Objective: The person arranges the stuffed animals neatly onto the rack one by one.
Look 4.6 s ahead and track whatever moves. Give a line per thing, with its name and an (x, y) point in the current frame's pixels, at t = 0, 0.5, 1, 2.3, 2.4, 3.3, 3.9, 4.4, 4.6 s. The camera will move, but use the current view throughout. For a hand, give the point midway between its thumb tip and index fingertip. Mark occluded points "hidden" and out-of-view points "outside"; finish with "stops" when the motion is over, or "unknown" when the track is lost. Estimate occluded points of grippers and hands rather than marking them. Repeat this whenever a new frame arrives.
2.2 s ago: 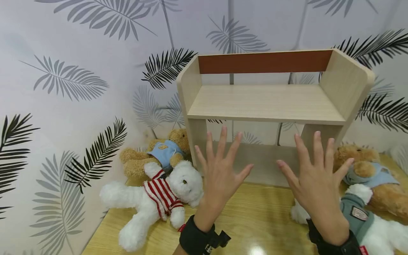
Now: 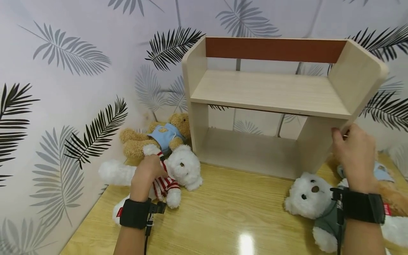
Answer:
white teddy bear in red striped shirt: (164, 183) (168, 181) (169, 181) (163, 189) (163, 189) (185, 180) (203, 173) (217, 168) (220, 168)
left hand: (168, 171) (166, 174) (166, 174) (163, 172) (162, 172) (176, 162) (191, 155) (204, 151) (208, 151)

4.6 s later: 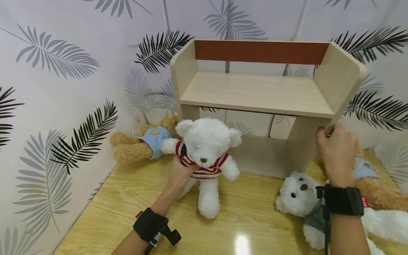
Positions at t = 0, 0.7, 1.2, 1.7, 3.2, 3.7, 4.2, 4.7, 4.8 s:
white teddy bear in red striped shirt: (205, 167) (219, 163) (228, 162) (237, 159) (254, 156) (259, 156) (262, 155) stops
left hand: (199, 152) (213, 148) (222, 147) (229, 145) (245, 142) (249, 141) (253, 141) stops

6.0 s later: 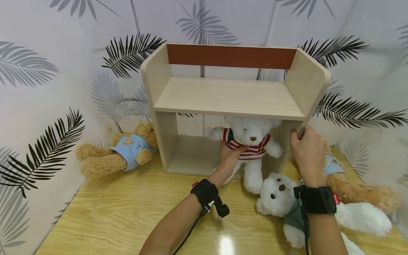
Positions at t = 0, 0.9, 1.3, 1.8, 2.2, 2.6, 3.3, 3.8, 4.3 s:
white teddy bear in red striped shirt: (249, 148) (253, 145) (255, 142) (254, 141) (254, 139) stops
left hand: (239, 136) (244, 132) (244, 130) stops

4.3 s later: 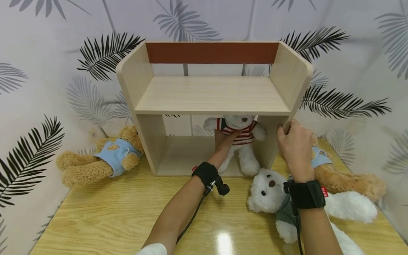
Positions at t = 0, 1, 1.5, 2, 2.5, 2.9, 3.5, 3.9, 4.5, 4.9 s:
left hand: (232, 125) (234, 133) (235, 138) (230, 139) (218, 141) (207, 144) (199, 145) (192, 145) (179, 144) (174, 144)

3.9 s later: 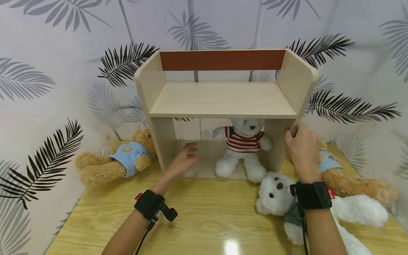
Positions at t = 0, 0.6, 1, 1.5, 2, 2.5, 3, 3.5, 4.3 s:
left hand: (201, 148) (188, 146) (184, 146) (180, 149) (174, 151) (162, 148) (156, 145) (145, 141) (136, 137)

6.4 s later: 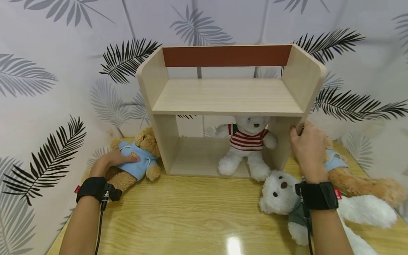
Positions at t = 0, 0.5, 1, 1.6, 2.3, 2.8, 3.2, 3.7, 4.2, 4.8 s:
brown teddy bear in blue hoodie: (135, 159) (133, 164) (132, 165) (131, 166) (127, 169) (120, 174) (122, 174) (141, 175) (159, 173) (176, 169)
left hand: (139, 152) (135, 155) (134, 155) (132, 158) (130, 162) (126, 168) (129, 164) (145, 160) (161, 159) (176, 157)

